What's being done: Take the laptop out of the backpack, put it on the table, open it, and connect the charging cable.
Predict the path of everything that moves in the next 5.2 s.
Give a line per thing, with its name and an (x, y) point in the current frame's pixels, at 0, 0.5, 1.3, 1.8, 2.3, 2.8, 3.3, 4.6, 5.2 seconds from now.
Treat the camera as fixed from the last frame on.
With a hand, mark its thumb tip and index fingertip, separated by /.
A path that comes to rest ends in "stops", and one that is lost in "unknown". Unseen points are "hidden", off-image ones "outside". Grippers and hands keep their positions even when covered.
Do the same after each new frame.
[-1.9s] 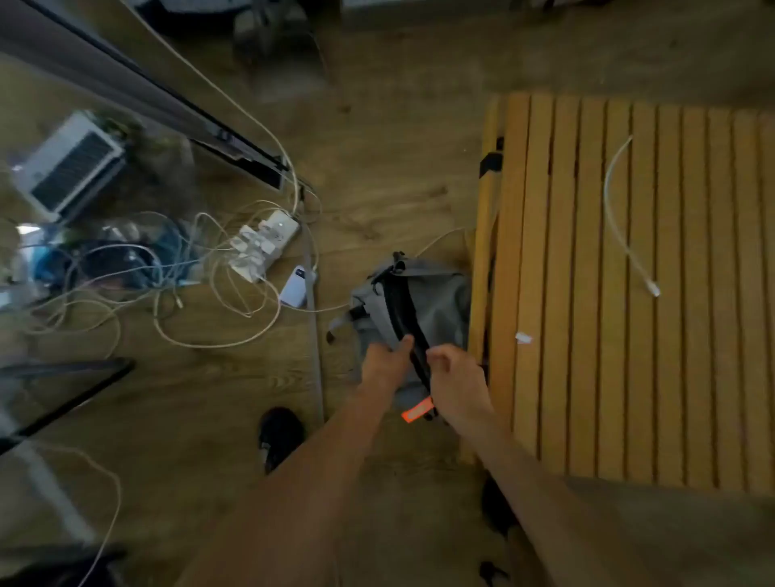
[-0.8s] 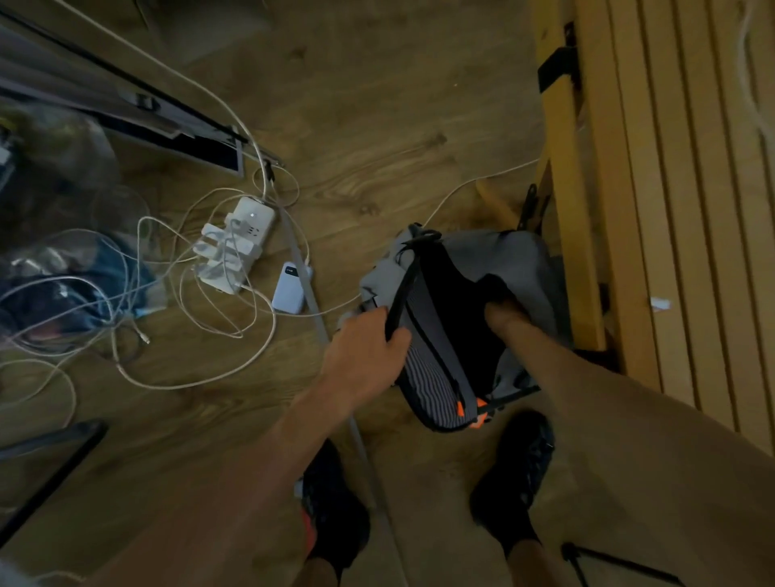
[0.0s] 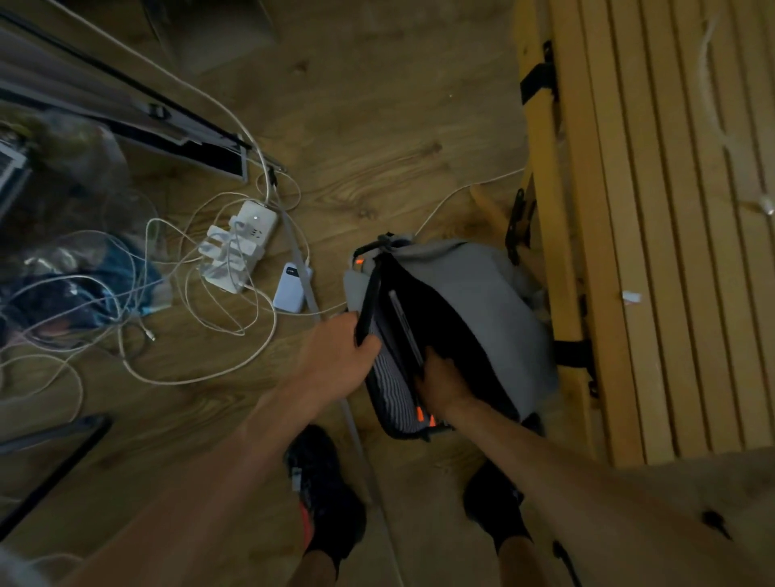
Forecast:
gray backpack: (451, 335) (437, 331) (431, 290) stops
gray laptop: (406, 329) (443, 274) outside outside outside outside outside outside outside
left hand: (373, 329)/(359, 348) (395, 341)/(395, 343) (645, 233)/(640, 273) outside outside outside/(774, 231) outside outside outside
right hand: (416, 374)/(419, 357) (470, 333)/(477, 326) outside outside outside outside outside outside outside

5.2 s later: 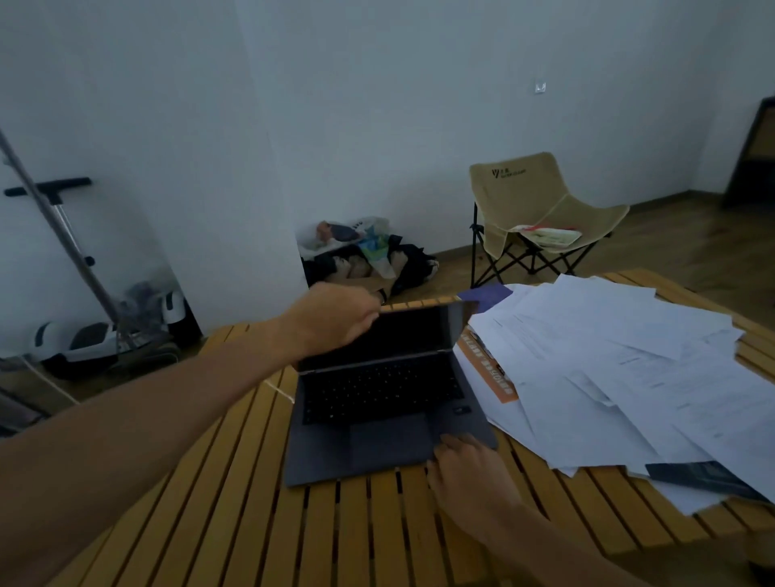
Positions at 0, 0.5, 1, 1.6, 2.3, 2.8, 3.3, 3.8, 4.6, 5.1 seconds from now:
gray laptop: (385, 387) (376, 364) (375, 365) (373, 366) (377, 369) (394, 365) (399, 365) (357, 373) (350, 361) (353, 360)
white charging cable: (279, 390) (279, 390) (279, 390) (279, 390) (248, 367) stops
left hand: (376, 311)/(370, 314) (360, 243)/(357, 250) (302, 337)/(303, 339) (285, 417)/(286, 429) (263, 398)/(263, 400) (278, 384)/(287, 384) (274, 381)/(283, 380) (272, 383)/(281, 381) (273, 368)/(283, 366) (279, 368)/(290, 365)
right hand: (428, 453)/(431, 449) (413, 442)/(432, 440) (457, 405)/(459, 401) (457, 424)/(468, 408) (445, 412)/(465, 400) (472, 381)/(489, 381) (471, 383)/(490, 392) (295, 359)/(293, 360) (288, 349)/(308, 349) (290, 347)/(307, 346)

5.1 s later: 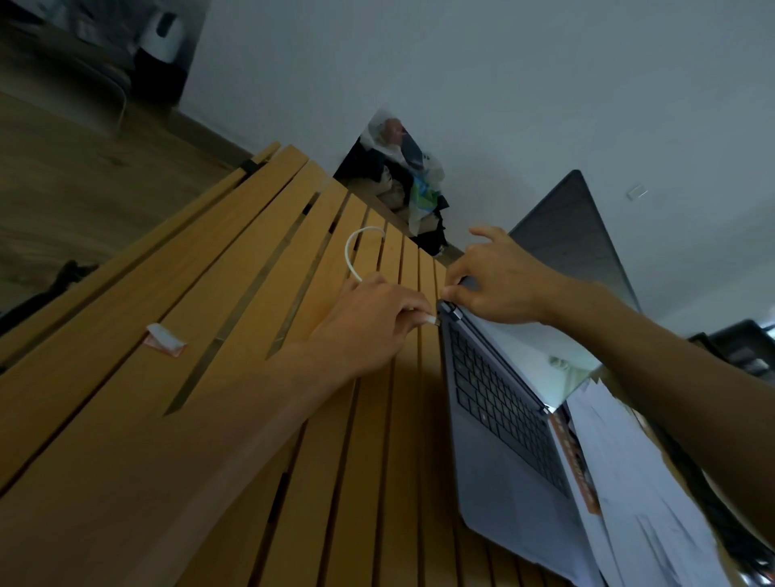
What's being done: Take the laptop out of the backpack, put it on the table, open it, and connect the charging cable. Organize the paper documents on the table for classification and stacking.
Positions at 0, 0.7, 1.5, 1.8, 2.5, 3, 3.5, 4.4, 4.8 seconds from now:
gray laptop: (527, 375) (521, 374) (510, 386) (520, 396) (520, 396) (452, 300) (447, 284) (436, 281) (436, 281)
white charging cable: (348, 247) (360, 242) (344, 245) (342, 245) (303, 189) stops
printed sheet with several blacked-out lines: hidden hidden hidden hidden hidden hidden hidden outside (621, 577)
left hand: (430, 308)/(438, 312) (429, 314)/(433, 310) (403, 326)/(413, 319) (409, 336)/(406, 334) (435, 383)/(450, 401) unknown
right hand: (438, 282)/(447, 294) (432, 286)/(444, 304) (413, 303)/(433, 314) (449, 314)/(426, 302) (572, 488)/(568, 492) (515, 394)/(512, 400) (500, 379)/(495, 379) outside/(619, 541) (607, 492)/(609, 485)

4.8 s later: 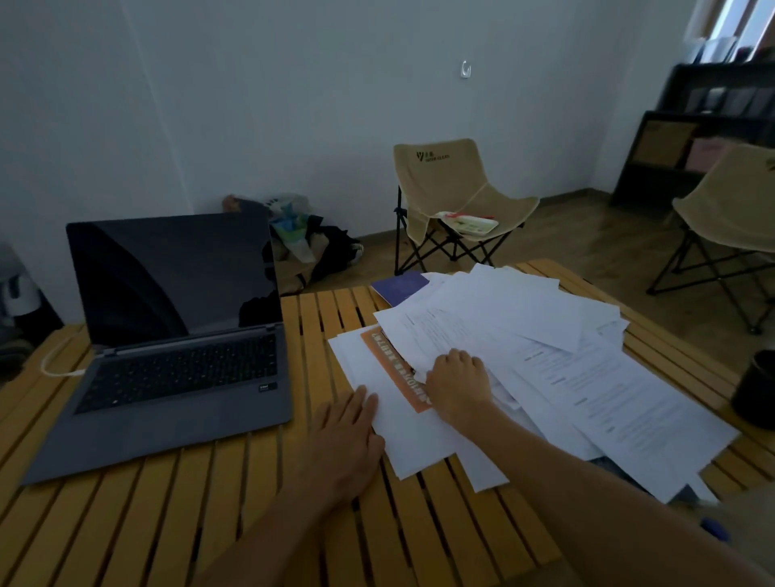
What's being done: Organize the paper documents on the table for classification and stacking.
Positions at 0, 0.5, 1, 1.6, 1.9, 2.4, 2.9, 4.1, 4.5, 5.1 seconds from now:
printed sheet with several blacked-out lines: (490, 430) (403, 453) (296, 521) (252, 437) (243, 479) (210, 521) (225, 519) stops
bunch of printed documents with round stamp: (430, 334) (430, 334) (430, 334) (440, 369) (438, 373) (435, 375) (402, 472) (446, 453) (438, 436) (364, 442)
left hand: (377, 430)/(373, 387) (351, 506)/(372, 465) outside/(318, 535) (260, 545)/(276, 475) (334, 522)/(326, 470) (327, 517)/(308, 440) (359, 549)/(363, 537) (434, 500)/(401, 443) (372, 399)/(378, 408) (339, 357)/(337, 361)
right hand: (431, 377)/(444, 366) (438, 496)/(409, 473) (443, 461)/(441, 427) (425, 401)/(444, 383) (433, 400)/(433, 395) (434, 409)/(423, 407) (415, 512)/(428, 507) (510, 434)/(511, 437) (503, 445)/(486, 422) (509, 431)/(499, 416)

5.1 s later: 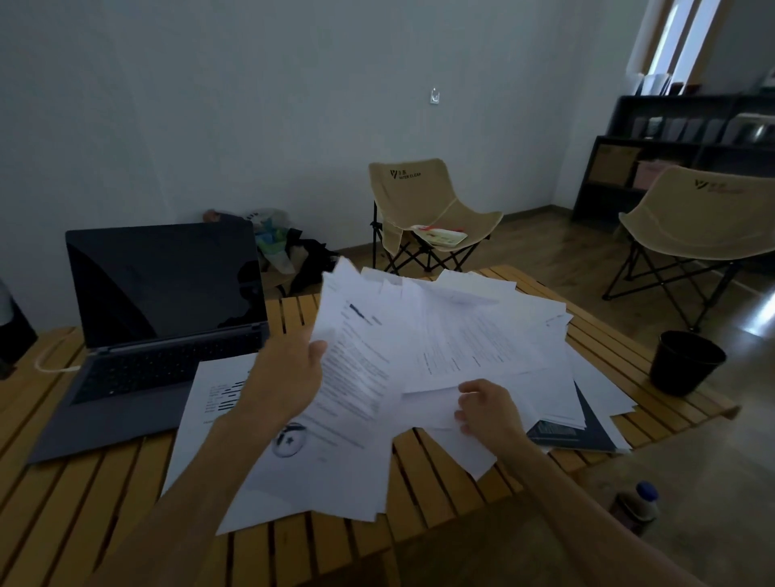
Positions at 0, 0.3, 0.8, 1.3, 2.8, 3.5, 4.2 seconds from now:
bunch of printed documents with round stamp: (341, 399) (310, 442) (309, 461) (307, 407) (303, 446) (299, 400) (297, 423)
sheet with handwritten notes: hidden hidden hidden hidden (426, 389) (384, 389) (380, 460)
left hand: (320, 336)/(319, 341) (261, 377)/(262, 369) (256, 417)/(267, 414) (262, 351)/(268, 350) (254, 359)/(235, 392) (261, 330)/(265, 322) (274, 342)/(281, 335)
right hand: (466, 402)/(458, 391) (398, 408)/(400, 378) (384, 421)/(397, 391) (400, 416)/(404, 390) (432, 382)/(427, 365) (430, 334)/(473, 284) (345, 319)/(344, 323)

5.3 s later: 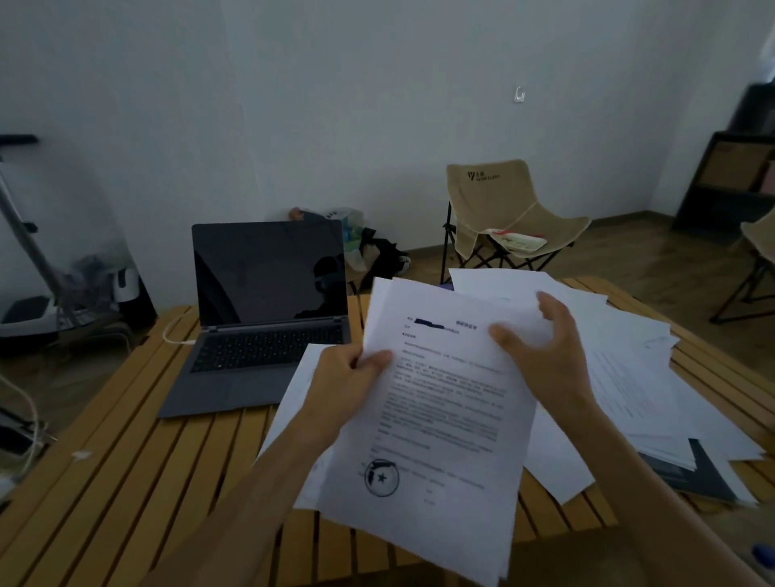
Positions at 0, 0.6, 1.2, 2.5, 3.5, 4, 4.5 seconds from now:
bunch of printed documents with round stamp: (436, 418) (448, 413) (425, 411) (440, 400) (428, 341) (460, 359) (505, 433)
sheet with handwritten notes: hidden (383, 500) (383, 500) (383, 500) (383, 500) (383, 500) (364, 446)
left hand: (387, 350)/(390, 364) (343, 348)/(357, 336) (365, 348)/(356, 312) (349, 334)/(352, 338) (371, 326)/(350, 285) (388, 378)/(402, 372) (336, 414)/(306, 399)
right hand: (494, 327)/(527, 301) (525, 364)/(522, 366) (485, 361)/(471, 360) (538, 357)/(525, 357) (490, 308)/(494, 290) (517, 373)/(503, 366) (539, 409)/(545, 415)

